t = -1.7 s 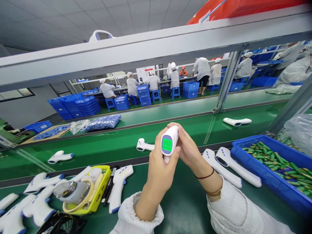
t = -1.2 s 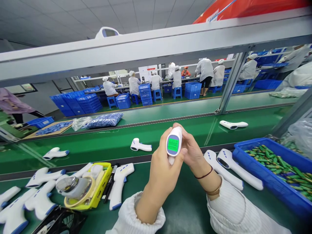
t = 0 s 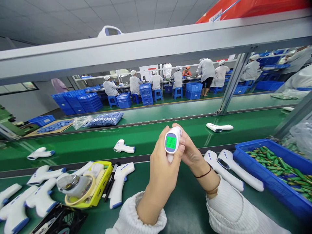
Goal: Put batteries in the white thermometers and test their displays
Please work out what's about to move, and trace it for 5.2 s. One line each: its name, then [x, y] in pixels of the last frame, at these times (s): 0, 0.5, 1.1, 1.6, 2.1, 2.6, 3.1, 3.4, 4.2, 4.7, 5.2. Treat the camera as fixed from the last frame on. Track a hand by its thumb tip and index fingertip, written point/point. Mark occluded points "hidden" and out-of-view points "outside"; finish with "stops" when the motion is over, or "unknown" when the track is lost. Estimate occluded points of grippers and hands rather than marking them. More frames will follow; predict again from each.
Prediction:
white infrared thermometer: [172, 142] [149, 145] [137, 144] [138, 138] [137, 139] [153, 144] [161, 150] [156, 141] [146, 143] [138, 145] [134, 142]
white infrared thermometer: [219, 128] [219, 128] [219, 128] [219, 128] [199, 133] [184, 136] [188, 132] [182, 158] [178, 170] stops
left hand: [181, 144]/[170, 128] [142, 135]/[148, 131] [123, 142]/[123, 134] [131, 133]/[128, 129] [132, 131]/[130, 127] [149, 131]/[145, 125] [164, 140]/[158, 135] [153, 134]/[149, 129] [141, 135]/[147, 132] [130, 136]/[139, 132] [124, 135]/[130, 129]
right hand: [179, 137]/[174, 126] [158, 158]/[148, 146] [158, 156]/[159, 153] [170, 124]/[171, 124] unknown

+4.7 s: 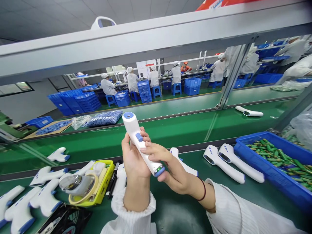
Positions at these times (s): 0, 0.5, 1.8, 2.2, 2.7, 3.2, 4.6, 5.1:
white infrared thermometer: [140, 143] [138, 139] [160, 130] [175, 130] [102, 140] stops
white infrared thermometer: [181, 163] [181, 163] [181, 163] [181, 163] [179, 146] [189, 130] [189, 135] [182, 130]
left hand: [131, 133]/[140, 129] [125, 133]/[131, 127] [162, 132]/[149, 117] [168, 136]/[166, 131] [169, 136]/[163, 130] [182, 141]/[169, 122] [188, 143]/[176, 123] [176, 137]/[167, 124]
right hand: [160, 181]/[149, 163] [156, 158]/[159, 152] [166, 130]/[161, 143] [173, 138]/[174, 135] [167, 142]/[169, 133] [182, 126]/[176, 118] [185, 135]/[179, 123] [178, 131]/[178, 117]

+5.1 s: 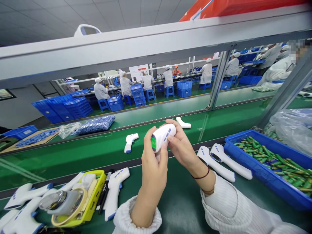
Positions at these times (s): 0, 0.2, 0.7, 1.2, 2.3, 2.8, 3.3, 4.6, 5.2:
white infrared thermometer: [162, 138] [150, 149] [134, 147] [122, 144] [142, 145] [154, 153] [106, 153] stops
white infrared thermometer: [183, 124] [183, 124] [183, 124] [183, 124] [179, 131] [182, 133] [169, 140] [165, 145] [163, 144]
left hand: [164, 142]/[156, 129] [143, 136]/[145, 132] [129, 142]/[135, 138] [111, 140]/[116, 134] [135, 135]/[136, 132] [155, 145]/[149, 141] [175, 147]/[166, 130] [178, 147]/[168, 129] [174, 144]/[164, 130]
right hand: [167, 136]/[166, 121] [153, 155]/[148, 136] [149, 160]/[139, 162] [141, 130]/[140, 130] [194, 111]/[190, 113] [188, 115]/[184, 117] [180, 121]/[171, 124] [173, 131]/[170, 125] [171, 138]/[168, 127]

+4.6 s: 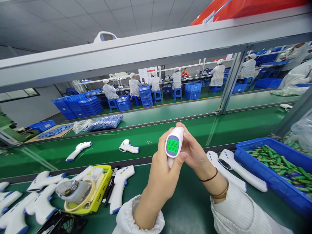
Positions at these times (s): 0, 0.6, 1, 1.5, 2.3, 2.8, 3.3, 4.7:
white infrared thermometer: [173, 145] [171, 144] [169, 139] [140, 148] [140, 145] [149, 146] [148, 144] [152, 146]
white infrared thermometer: [225, 172] [225, 172] [225, 172] [225, 172] [225, 172] [221, 174] [181, 135] [184, 172]
left hand: [185, 149]/[176, 131] [181, 146]/[171, 131] [171, 142]/[163, 127] [136, 142]/[142, 137] [128, 142]/[123, 136] [135, 138]/[133, 133] [135, 136]/[133, 131] [148, 140]/[153, 139]
right hand: [181, 133]/[178, 127] [178, 140]/[175, 129] [173, 137]/[173, 124] [157, 179]/[152, 177] [185, 161]/[184, 151] [201, 160]/[199, 153] [185, 130]/[197, 106] [154, 167]/[149, 156]

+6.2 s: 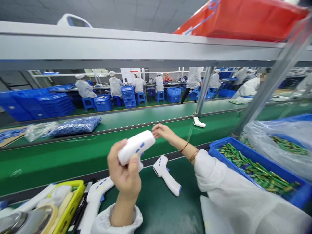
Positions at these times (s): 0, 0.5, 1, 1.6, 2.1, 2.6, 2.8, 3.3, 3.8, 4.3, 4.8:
white infrared thermometer: [136, 149] [112, 137] [119, 138] [113, 156] stops
white infrared thermometer: [199, 123] hidden hidden [155, 138] [147, 161] [162, 160] [162, 160] [160, 160] [158, 159] [152, 149] [113, 162]
left hand: [133, 152]/[124, 143] [127, 143]/[124, 135] [136, 142]/[124, 128] [138, 143]/[136, 137] [165, 159]/[154, 133] [175, 164]/[162, 135] [174, 163]/[162, 135] [172, 160]/[159, 135] [170, 157]/[156, 135] [151, 147]/[141, 131] [112, 147]/[120, 142]

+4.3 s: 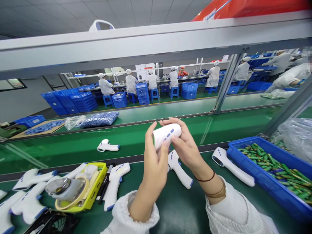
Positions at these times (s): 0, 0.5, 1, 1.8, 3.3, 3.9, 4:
white infrared thermometer: [179, 169] [179, 169] [179, 169] [178, 170] [167, 142] stops
white infrared thermometer: [166, 136] [135, 143] [128, 143] [140, 140] stops
left hand: [164, 138]/[155, 123] [129, 136]/[135, 132] [113, 140]/[116, 135] [130, 136]/[123, 129] [155, 135]/[154, 132] [177, 145]/[169, 127] [178, 145]/[170, 127]
right hand: [172, 136]/[170, 120] [149, 172]/[139, 164] [153, 154]/[157, 152] [168, 164]/[165, 150] [169, 134]/[171, 121] [176, 127]/[171, 124] [176, 127]/[171, 124]

